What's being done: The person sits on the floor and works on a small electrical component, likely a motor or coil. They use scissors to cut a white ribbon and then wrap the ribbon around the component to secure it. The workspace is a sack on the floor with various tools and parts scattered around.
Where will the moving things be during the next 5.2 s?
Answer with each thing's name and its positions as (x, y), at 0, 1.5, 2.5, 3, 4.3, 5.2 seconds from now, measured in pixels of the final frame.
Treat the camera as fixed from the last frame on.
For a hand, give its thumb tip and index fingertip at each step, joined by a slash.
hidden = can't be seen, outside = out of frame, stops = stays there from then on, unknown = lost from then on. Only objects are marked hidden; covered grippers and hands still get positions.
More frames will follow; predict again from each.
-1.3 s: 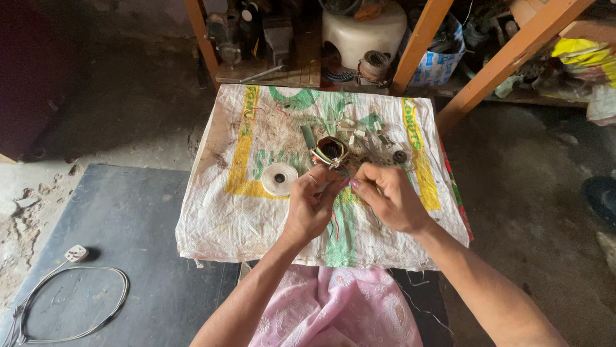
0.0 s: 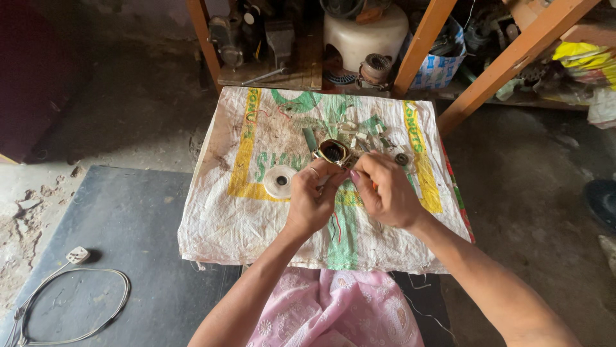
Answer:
right hand: (357, 174)/(363, 182) (352, 169)/(356, 179) (353, 178)/(347, 171) (353, 179)/(352, 174) (356, 172)/(354, 164) (349, 182)/(355, 165)

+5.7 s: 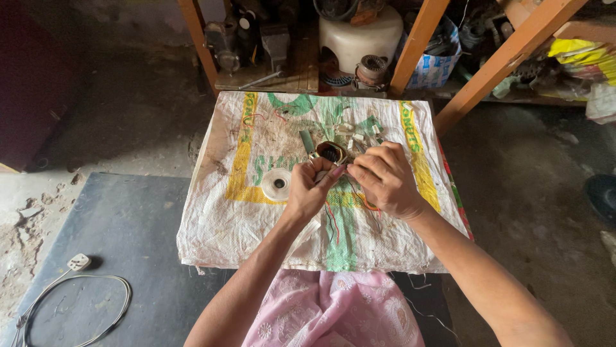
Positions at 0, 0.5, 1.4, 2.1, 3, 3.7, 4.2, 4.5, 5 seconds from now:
white ribbon: (343, 169) (341, 168) (339, 169) (335, 172) (330, 175) (371, 158) (346, 168) (335, 112) (361, 123)
left hand: (340, 169)/(338, 177) (336, 169)/(334, 173) (337, 170)/(335, 177) (325, 172)/(326, 174) (332, 178)/(334, 184) (305, 188)/(302, 197) (302, 129)/(303, 133) (263, 92)/(261, 96) (253, 121)/(253, 131)
right hand: (356, 173)/(352, 169) (349, 167)/(350, 178) (355, 175)/(347, 168) (351, 173)/(354, 172) (336, 174)/(335, 171) (450, 112)/(448, 118) (396, 132)/(396, 137) (423, 125)/(423, 131) (481, 111)/(476, 121)

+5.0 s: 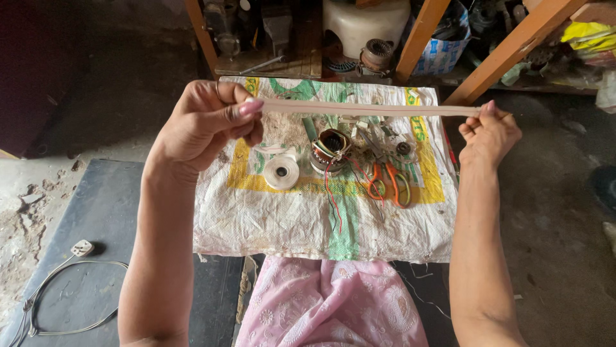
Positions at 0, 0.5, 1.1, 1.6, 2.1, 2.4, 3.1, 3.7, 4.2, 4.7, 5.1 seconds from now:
white ribbon: (366, 110) (334, 151) (385, 80) (346, 45) (336, 89) (342, 82) (411, 48) (378, 90) (336, 146) (321, 152) (327, 135)
left hand: (254, 106)/(253, 117) (327, 93)/(327, 99) (314, 97)/(311, 104) (214, 32)/(215, 20) outside outside (303, 110)/(300, 112) (270, 152)/(274, 160) (264, 145)/(271, 155) (218, 119)/(226, 126) (179, 110)/(185, 115)
right hand: (490, 99)/(485, 109) (391, 126)/(399, 119) (446, 60)/(442, 74) (488, 54)/(477, 75) (410, 76)/(405, 84) (397, 88)/(398, 84) outside/(542, 13) (468, 38)/(459, 50) (394, 120)/(395, 117) (386, 178)/(388, 168) (463, 63)/(461, 60)

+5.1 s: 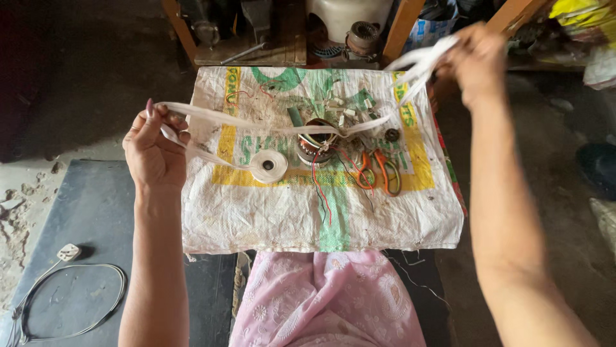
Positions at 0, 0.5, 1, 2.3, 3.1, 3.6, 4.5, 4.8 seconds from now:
white ribbon: (313, 129) (323, 122) (318, 114) (302, 108) (299, 113) (301, 113) (308, 113) (310, 112)
orange-handled scissors: (370, 153) (370, 153) (370, 153) (370, 153) (370, 154) (385, 139) (378, 187) (382, 185)
left hand: (154, 110)/(161, 115) (162, 116)/(170, 122) (184, 122)/(192, 118) (277, 147)/(282, 150) (287, 153)/(295, 151) (294, 153)/(304, 154) (309, 155)/(313, 153) (311, 156)/(316, 152)

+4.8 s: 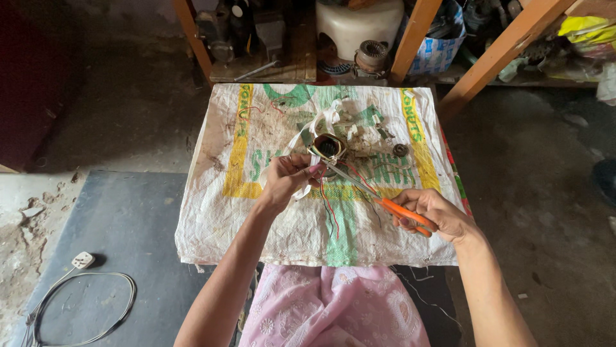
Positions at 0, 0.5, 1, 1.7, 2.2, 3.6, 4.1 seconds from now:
orange-handled scissors: (378, 198) (379, 200) (377, 204) (371, 204) (361, 195) stops
left hand: (316, 167)/(320, 163) (317, 173)/(322, 172) (320, 176)/(325, 177) (327, 181)/(333, 185) (330, 186)/(338, 193) (339, 187)/(346, 188) (338, 184)/(343, 184)
right hand: (432, 216)/(396, 209) (415, 216)/(390, 207) (430, 216)/(389, 210) (406, 229)/(380, 212) (367, 223)/(378, 203) (361, 229)/(383, 209) (374, 225)/(378, 215)

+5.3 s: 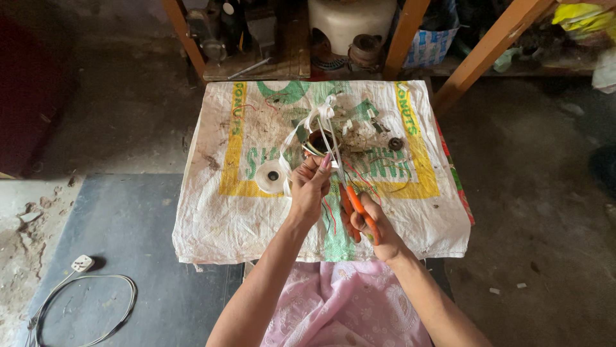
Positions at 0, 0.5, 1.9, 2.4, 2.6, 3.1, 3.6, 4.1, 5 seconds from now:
orange-handled scissors: (347, 186) (348, 185) (357, 180) (355, 179) (356, 178) (358, 180) (353, 184) stops
left hand: (326, 160)/(328, 167) (327, 159)/(331, 166) (345, 163)/(347, 172) (336, 155)/(340, 164) (335, 159)/(336, 162) (341, 170)/(336, 158) (339, 168)/(338, 161) (335, 157)/(332, 166) (335, 158)/(337, 171)
right hand: (356, 217)/(346, 209) (360, 220)/(344, 209) (367, 215)/(356, 201) (364, 220)/(351, 204) (358, 216)/(356, 203) (354, 217)/(367, 203) (358, 220)/(362, 207) (350, 219)/(358, 206) (340, 228)/(363, 202)

